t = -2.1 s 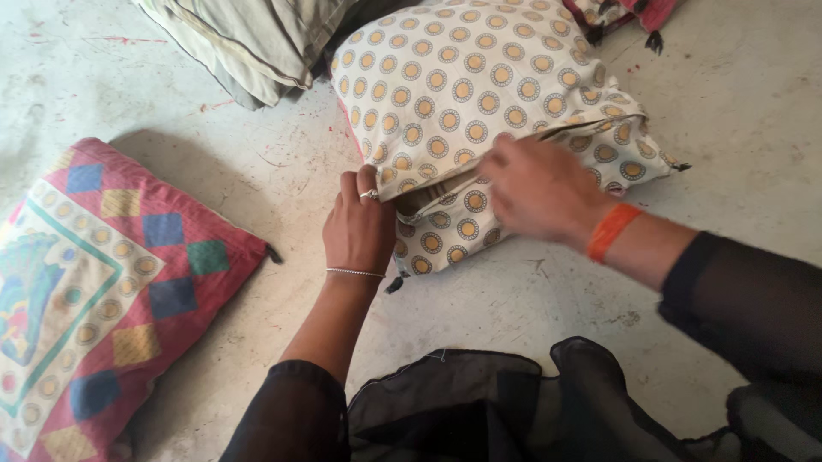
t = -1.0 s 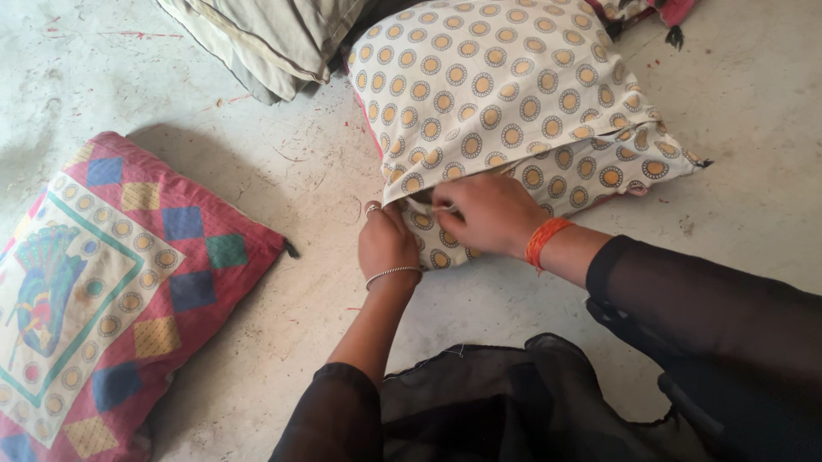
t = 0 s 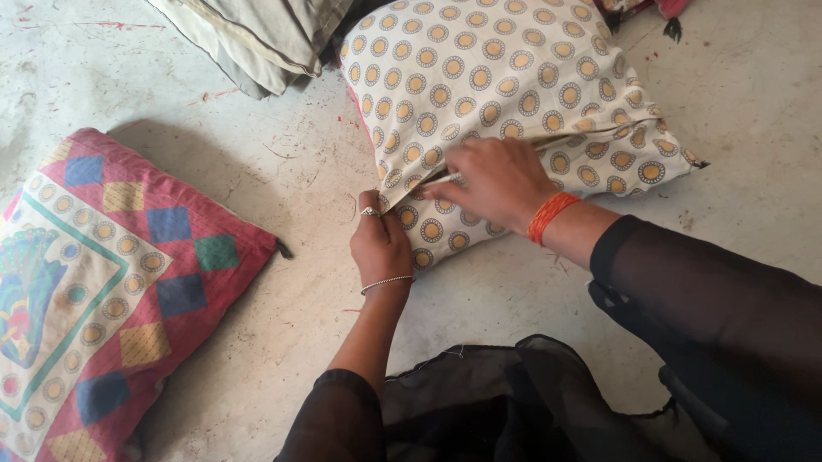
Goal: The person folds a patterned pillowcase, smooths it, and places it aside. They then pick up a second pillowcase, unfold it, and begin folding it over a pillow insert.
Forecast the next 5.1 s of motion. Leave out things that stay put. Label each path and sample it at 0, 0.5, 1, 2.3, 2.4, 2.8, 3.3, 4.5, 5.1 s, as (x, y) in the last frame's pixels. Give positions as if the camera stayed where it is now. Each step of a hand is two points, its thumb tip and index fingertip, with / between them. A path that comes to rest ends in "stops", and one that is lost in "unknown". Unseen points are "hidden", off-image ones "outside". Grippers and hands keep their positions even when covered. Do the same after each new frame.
pink patterned cushion with dotted white back: (498, 109) (495, 106) (494, 103) (487, 94) (482, 100) (477, 101) (472, 98) (482, 106) (475, 105)
left hand: (385, 211)/(382, 196) (387, 220)/(387, 207) (430, 187)/(433, 152) (490, 163)/(466, 152) (512, 175)/(488, 147) (483, 165)/(493, 144) (483, 184)/(491, 159) (559, 155)/(559, 116) (545, 144)/(555, 97)
right hand: (428, 195)/(463, 178) (449, 176)/(470, 163) (451, 170)/(469, 157) (534, 200)/(505, 161) (536, 197)/(514, 164) (569, 168)/(548, 150) (555, 174)/(544, 139) (592, 171)/(592, 145) (637, 142)/(626, 118)

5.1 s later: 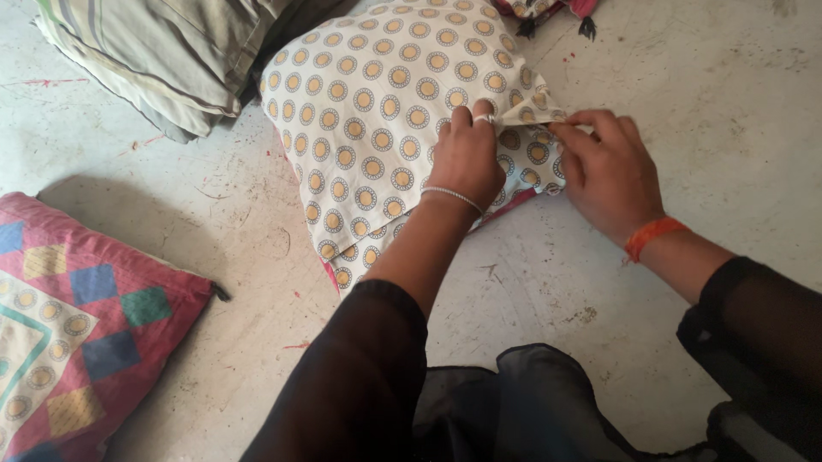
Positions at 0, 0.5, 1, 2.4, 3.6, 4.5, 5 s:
pink patterned cushion with dotted white back: (408, 131) (408, 129) (403, 133) (426, 124) (412, 133) stops
left hand: (484, 161)/(487, 114) (518, 144)/(500, 120) (526, 100)/(520, 104) (386, 221)/(373, 211) (360, 249)/(343, 237) (427, 176)/(383, 131) (424, 189)/(393, 143)
right hand: (567, 153)/(554, 131) (557, 148)/(552, 135) (554, 152)/(548, 140) (585, 121)/(576, 113) (557, 142)/(561, 131) (424, 177)/(400, 130) (475, 163)/(467, 111)

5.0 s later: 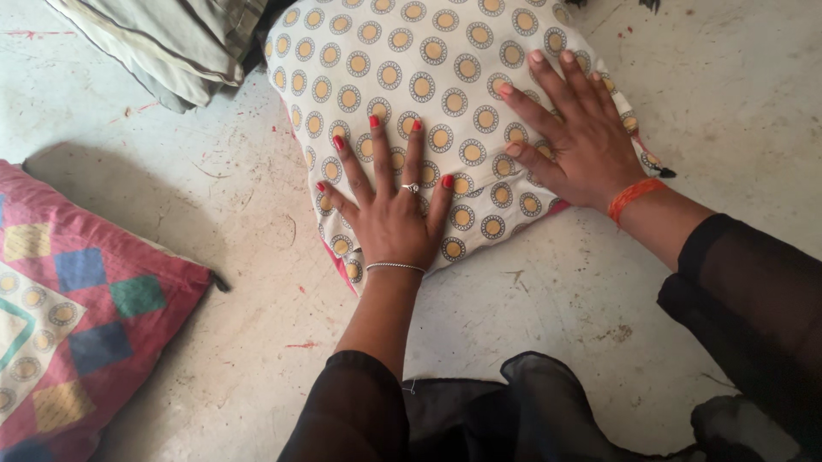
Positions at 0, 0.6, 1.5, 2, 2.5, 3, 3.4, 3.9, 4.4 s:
pink patterned cushion with dotted white back: (443, 122) (460, 115) (452, 107) (438, 104) (449, 109) (454, 88) (454, 91) (407, 50) (425, 5)
left hand: (451, 180)/(418, 127) (466, 164)/(390, 94) (388, 59)/(349, 34) (353, 151)/(303, 171) (359, 155)/(371, 180) (375, 128)/(384, 139) (387, 118)/(396, 127) (327, 108)/(380, 142) (336, 166)/(394, 205)
right hand: (510, 153)/(503, 93) (578, 84)/(564, 76) (506, 24)/outside (552, 85)/(570, 45) (514, 121)/(514, 53) (405, 221)/(403, 92) (454, 180)/(417, 75) (429, 43)/outside outside

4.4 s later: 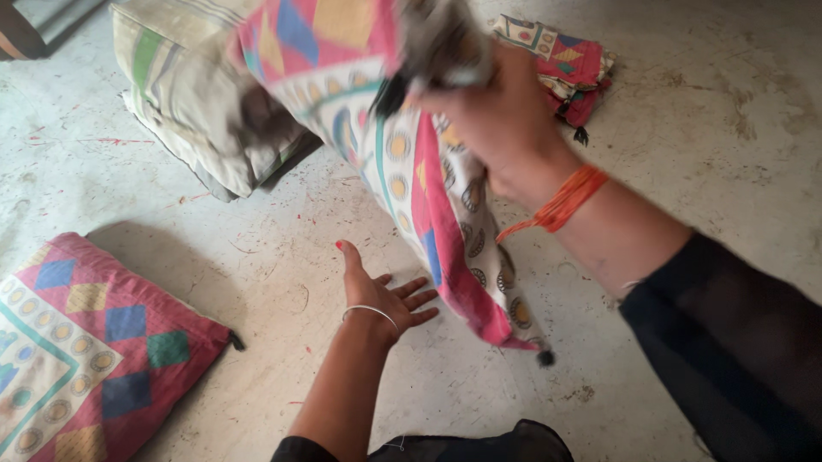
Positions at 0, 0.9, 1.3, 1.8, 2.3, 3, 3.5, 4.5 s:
pink patterned cushion with dotted white back: (411, 141) (424, 224) (430, 223) (423, 224) (432, 209) (431, 205) (435, 204) (434, 221)
left hand: (340, 241)/(388, 279) (356, 250)/(359, 246) (340, 234)/(344, 247) (307, 219)/(259, 236) (401, 212)/(379, 173) (402, 211)/(376, 171) (358, 179)/(351, 150) (339, 213)/(344, 256)
right hand: (410, 99)/(405, 61) (519, 190)/(507, 190) (563, 217)/(558, 210) (542, 182)/(549, 152) (412, 217)/(397, 184) (438, 184)/(430, 149) (384, 183)/(368, 156) (509, 158)/(527, 188)

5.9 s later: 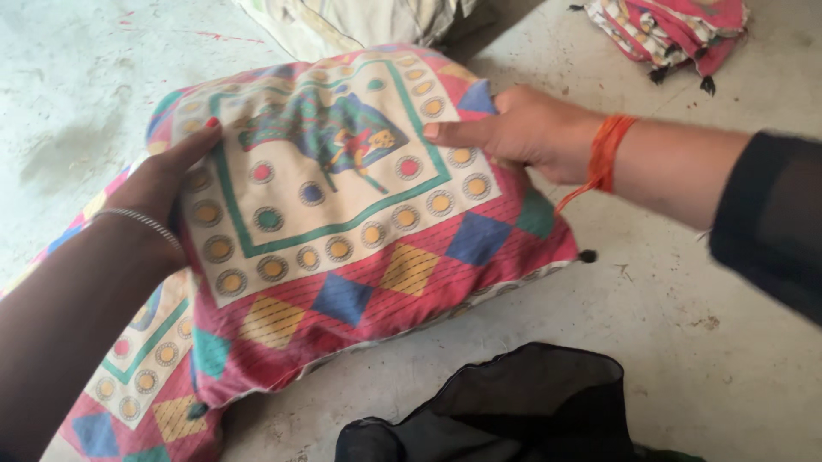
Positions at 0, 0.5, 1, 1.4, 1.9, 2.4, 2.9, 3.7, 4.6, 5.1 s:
pink patterned cushion with dotted white back: (353, 199) (179, 260) (112, 279) (131, 287) (128, 287) (109, 259) stops
left hand: (217, 129)/(239, 152) (20, 247)/(55, 248) outside/(0, 293) outside outside (115, 224)/outside (396, 147)/(359, 75) (495, 114)/(469, 51) (469, 95)/(432, 54) (521, 67)/(481, 23)
right hand: (430, 139)/(441, 139) (240, 196)/(250, 179) (159, 204)/(194, 188) (172, 221)/(214, 187) (177, 219)/(241, 190) (296, 211)/(307, 134) (506, 174)/(488, 93) (634, 99)/(620, 16) (627, 101)/(632, 16) (628, 83)/outside

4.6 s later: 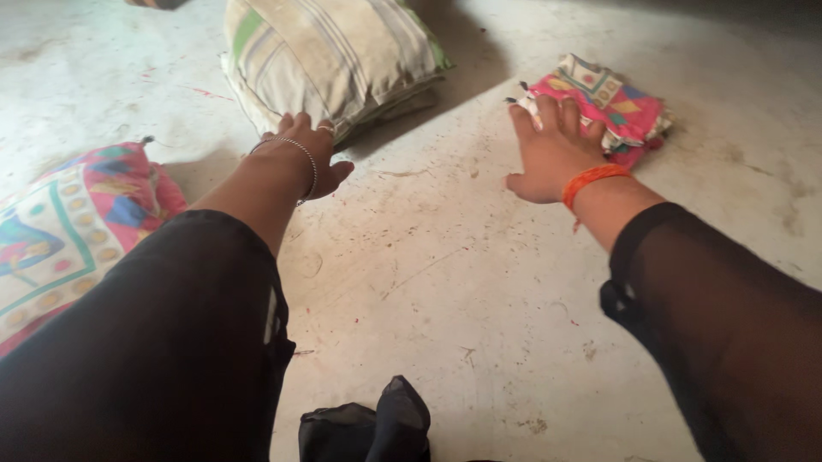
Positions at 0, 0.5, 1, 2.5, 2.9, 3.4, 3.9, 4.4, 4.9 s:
beige pillow with green and grey stripes: (331, 54) (331, 54) (331, 54) (331, 54) (331, 54) (331, 36) (335, 42) (368, 104) (404, 188)
left hand: (348, 169)/(326, 131) (402, 148)/(376, 106) (388, 136)/(360, 87) (290, 144)/(262, 100) (303, 131)/(266, 90) (300, 92)/(263, 60) (263, 36)/(237, 67) (292, 112)/(283, 95) (325, 91)/(315, 104)
right hand: (509, 187)/(517, 108) (499, 172)/(508, 88) (523, 168)/(516, 78) (304, 116)/(286, 66) (322, 109)/(311, 61) (325, 47)/(323, 49) (374, 46)/(374, 59) (421, 136)/(432, 153) (492, 191)/(492, 187)

